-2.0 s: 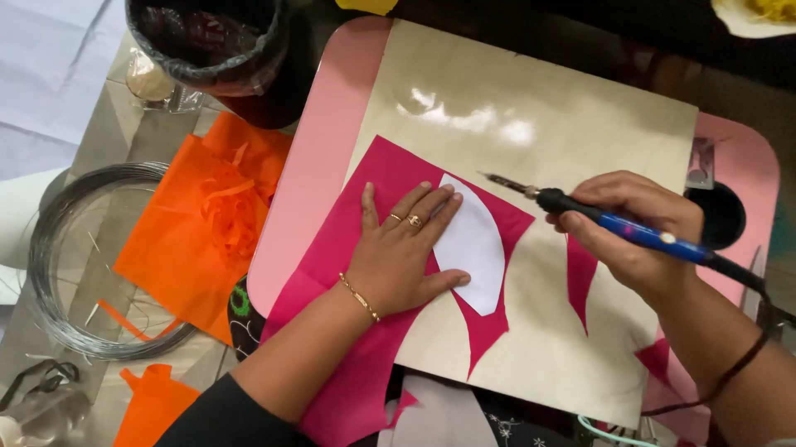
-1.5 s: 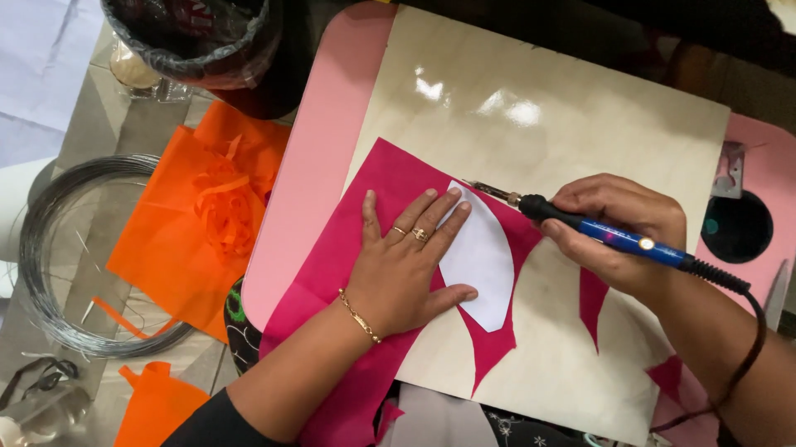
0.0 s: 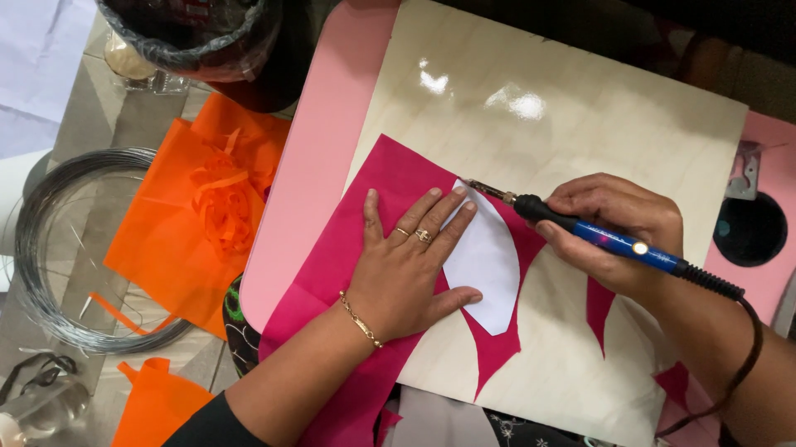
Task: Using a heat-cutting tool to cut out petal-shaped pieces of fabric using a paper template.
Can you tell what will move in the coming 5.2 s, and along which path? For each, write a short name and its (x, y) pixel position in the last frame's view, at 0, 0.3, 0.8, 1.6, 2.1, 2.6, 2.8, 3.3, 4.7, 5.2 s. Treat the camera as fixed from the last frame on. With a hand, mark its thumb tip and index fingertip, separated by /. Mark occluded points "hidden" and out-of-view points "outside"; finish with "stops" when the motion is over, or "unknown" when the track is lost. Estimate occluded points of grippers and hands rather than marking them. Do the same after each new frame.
blue and black soldering iron: (582, 230) (583, 232) (585, 233) (584, 239) (589, 245) (594, 253) (598, 259) (607, 274) (616, 314) (618, 335)
left hand: (481, 295)/(472, 203) (480, 296)/(472, 204) (492, 293)/(475, 202) (472, 295)/(474, 207) (473, 295)/(482, 231) (474, 293)/(490, 226) (474, 292)/(489, 226) (476, 292)/(490, 228) (476, 289)/(499, 239) (479, 314)/(502, 239)
right hand: (536, 229)/(550, 209) (539, 232)/(554, 212) (543, 236)/(556, 218) (545, 239)/(554, 221) (549, 245)/(560, 224) (554, 254)/(565, 229) (558, 258)/(569, 235) (566, 268)/(579, 246) (582, 305)/(595, 283) (585, 322)/(600, 306)

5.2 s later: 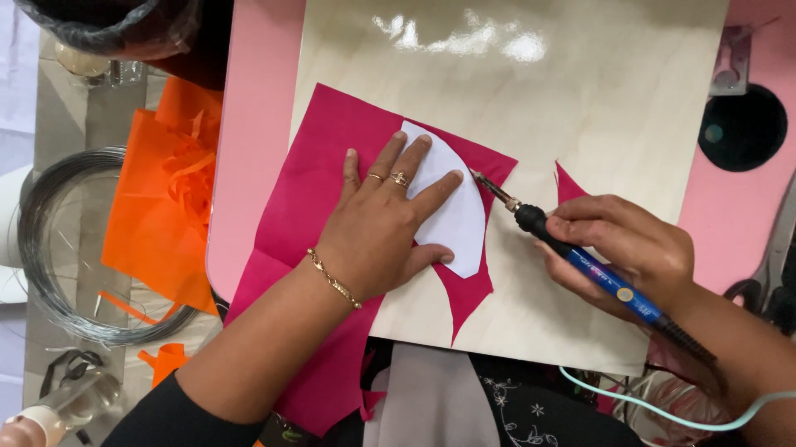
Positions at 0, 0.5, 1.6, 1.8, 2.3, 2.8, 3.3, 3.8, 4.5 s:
blue and black soldering iron: (576, 257) (573, 276) (574, 317) (576, 323) (576, 335) (577, 348) (590, 366) (564, 161) (555, 120)
curved triangular magenta fabric scrap: hidden hidden hidden hidden hidden (494, 171) (494, 171) (489, 172) (502, 142)
right hand: (543, 249)/(556, 230) (542, 262)/(554, 248) (536, 293)/(557, 281) (537, 296)/(558, 286) (537, 308)/(558, 301) (540, 323)/(562, 313) (553, 345)/(571, 329) (492, 174)/(539, 142) (492, 142)/(542, 92)

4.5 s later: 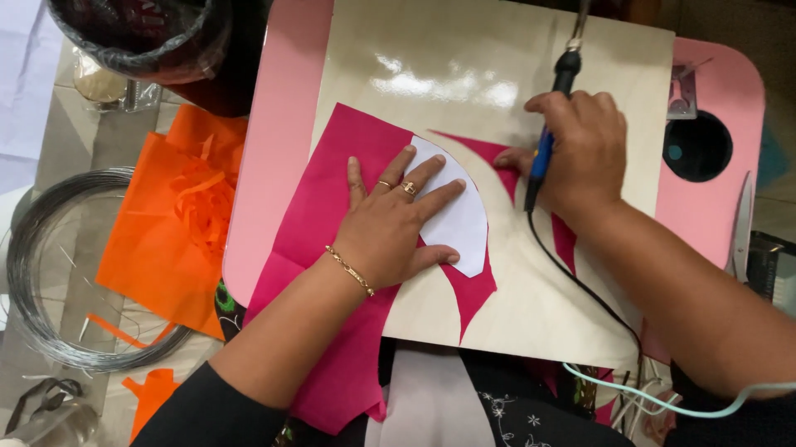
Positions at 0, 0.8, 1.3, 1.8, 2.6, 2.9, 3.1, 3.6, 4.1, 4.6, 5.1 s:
blue and black soldering iron: (547, 134) (718, 233) hidden hidden (635, 322) (569, 309) (557, 303) (545, 289) (543, 284) (541, 287) (539, 295)
large magenta fabric sheet: (323, 243) (334, 243) stops
white paper petal template: (451, 209) (452, 178) (448, 165) stops
curved triangular magenta fabric scrap: (500, 156) (541, 137) stops
left hand: (456, 258)/(460, 184) (460, 226)/(457, 152) (456, 218)/(454, 151) (461, 219)/(459, 150) (466, 218)/(461, 162) (458, 218)/(467, 170) (459, 211)/(482, 181) stops
right hand: (493, 155)/(536, 111) (690, 218)/(696, 189) unknown

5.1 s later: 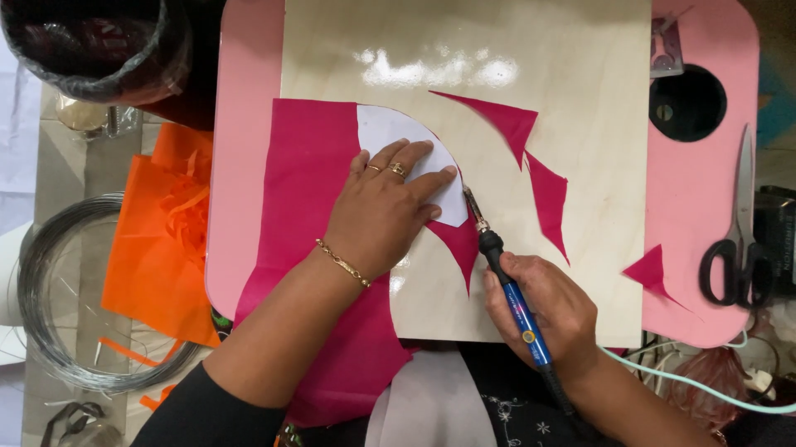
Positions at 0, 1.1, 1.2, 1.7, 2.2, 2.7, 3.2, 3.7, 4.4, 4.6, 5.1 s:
blue and black soldering iron: (511, 291) (514, 316) (515, 317) (515, 327) (517, 341) (541, 358) (513, 262) (498, 257) (514, 273) (568, 271) (632, 292)
large magenta fabric sheet: (317, 247) (317, 247) (317, 247) (317, 247) (317, 247) (317, 247) (317, 247) (317, 247) (317, 247) (327, 250) (332, 272)
white paper petal template: (413, 160) (413, 160) (413, 160) (413, 160) (413, 160) (413, 160) (413, 160) (413, 160) (413, 160) (415, 164) (443, 235)
left hand: (432, 210)/(448, 174) (441, 221)/(449, 175) (441, 221)/(449, 175) (441, 219)/(448, 173) (442, 220)/(449, 173) (441, 218)/(449, 175) (443, 215)/(448, 176) (446, 214)/(450, 175) (447, 220)/(451, 179) (444, 225)/(451, 187) (451, 299)/(474, 268)
right hand: (490, 273)/(506, 264) (494, 297)/(509, 288) (493, 298)/(509, 290) (495, 310)/(511, 298) (496, 324)/(512, 312) (516, 330)/(529, 318) (502, 246)/(492, 231) (490, 253)/(478, 227) (502, 263)/(497, 243) (546, 258)/(550, 237) (584, 274)/(600, 243)

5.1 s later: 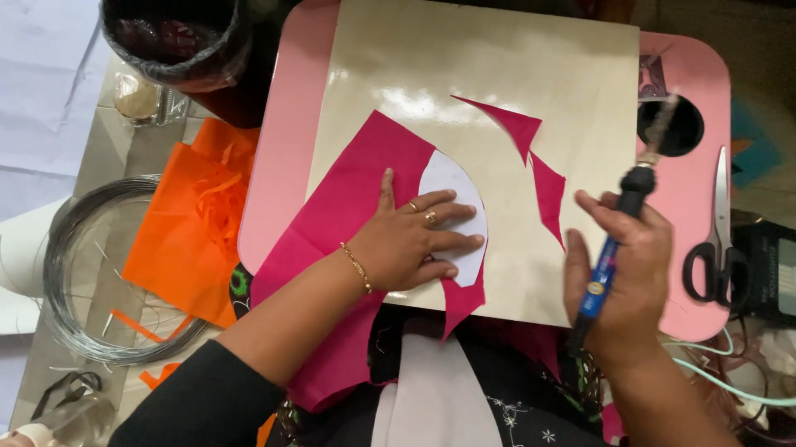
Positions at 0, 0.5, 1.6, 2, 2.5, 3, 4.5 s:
blue and black soldering iron: (612, 243) (497, 219) (582, 240) (576, 237) (520, 236) (604, 207) hidden
large magenta fabric sheet: (348, 246) (346, 245) (347, 237) (347, 237) (347, 237) (348, 247) (334, 256)
left hand: (456, 269)/(478, 244) (453, 273)/(474, 244) (456, 268)/(477, 242) (459, 268)/(479, 240) (457, 268)/(478, 240) (485, 275)/(475, 235) (517, 286)/(472, 246)
right hand: (573, 233)/(586, 200) (488, 220)/(482, 199) (549, 248)/(564, 220) (544, 244)/(557, 216) (506, 243)/(499, 209) (577, 202)/(581, 172) outside

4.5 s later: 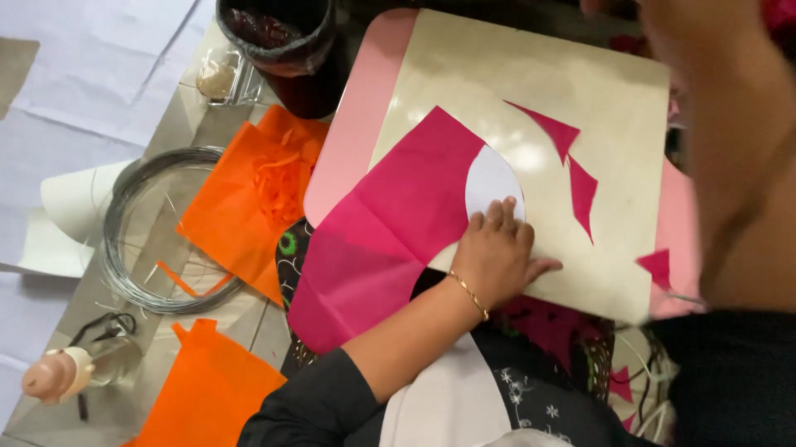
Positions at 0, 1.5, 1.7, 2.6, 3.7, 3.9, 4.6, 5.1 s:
blue and black soldering iron: hidden (514, 131) (512, 133) (509, 120) (506, 106) (506, 104) (509, 99) (513, 94)
left hand: (558, 264)/(518, 229) (568, 292)/(516, 230) (567, 291)/(516, 229) (568, 284)/(517, 229) (509, 225)/(513, 201) stops
right hand: outside/(598, 4) (488, 168)/(492, 159) (485, 169)/(490, 161) (480, 160)/(492, 151) (479, 149)/(489, 140) (479, 148)/(487, 139) (480, 142)/(489, 133) (483, 136)/(493, 129)

